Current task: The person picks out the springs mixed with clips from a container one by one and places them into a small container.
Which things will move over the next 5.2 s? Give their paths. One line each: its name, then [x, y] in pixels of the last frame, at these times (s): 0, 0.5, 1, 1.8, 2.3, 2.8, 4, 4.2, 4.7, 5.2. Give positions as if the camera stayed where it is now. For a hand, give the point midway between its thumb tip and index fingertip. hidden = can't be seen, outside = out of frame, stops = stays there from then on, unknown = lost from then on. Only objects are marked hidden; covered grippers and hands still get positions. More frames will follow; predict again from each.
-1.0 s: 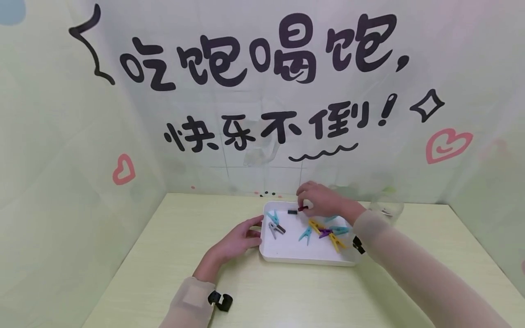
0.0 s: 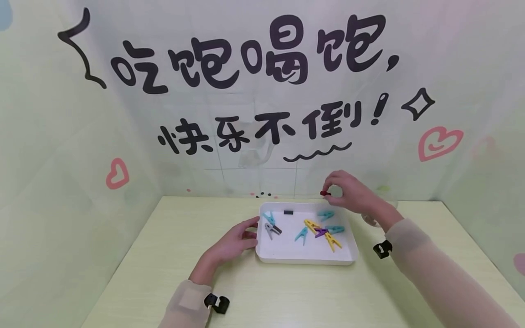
small red spring: [326, 193] [346, 190] [366, 189] [385, 198] hidden hidden hidden hidden hidden hidden
right hand: [317, 197] [338, 192] [358, 192] [377, 202] [372, 191] [365, 189] [321, 192] [314, 195] [295, 203] [284, 214]

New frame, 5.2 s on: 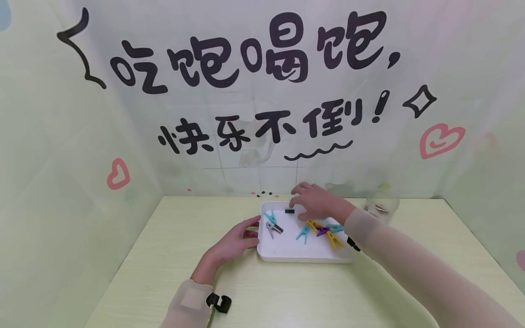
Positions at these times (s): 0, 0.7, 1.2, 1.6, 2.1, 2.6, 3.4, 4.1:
small black spring: [290, 211] [291, 214] [292, 216] [296, 209] [305, 204] [319, 199] [353, 191] [378, 193]
right hand: [286, 213] [284, 217] [286, 218] [291, 212] [300, 207] [314, 202] [348, 194] [372, 197]

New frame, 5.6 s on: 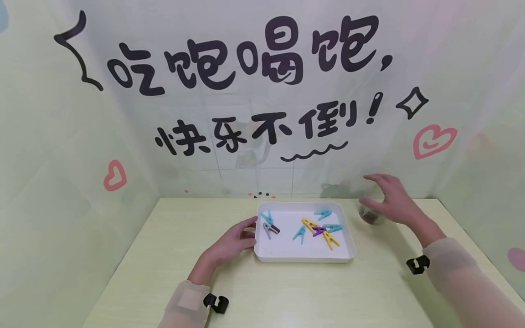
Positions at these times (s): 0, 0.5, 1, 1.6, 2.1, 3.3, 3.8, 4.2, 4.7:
small brown spring: [275, 230] [275, 230] [275, 230] [275, 230] [275, 230] [275, 229] [278, 225] [288, 218] [300, 211]
right hand: [355, 189] [336, 191] [316, 193] [290, 204] [274, 218] [266, 230] [271, 227] [280, 220] [293, 214]

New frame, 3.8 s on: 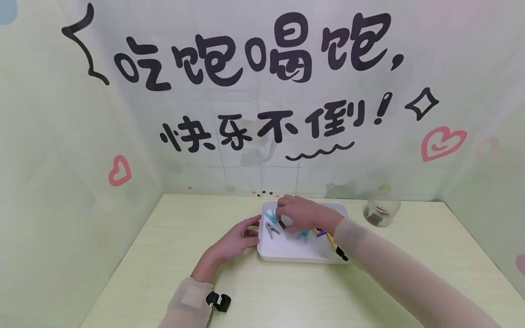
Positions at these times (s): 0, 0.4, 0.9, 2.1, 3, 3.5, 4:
small brown spring: [282, 224] [292, 217] [304, 211] [345, 196] [384, 195] [382, 195] hidden
right hand: [275, 226] [284, 219] [297, 213] [338, 198] [375, 198] [375, 196] [379, 192]

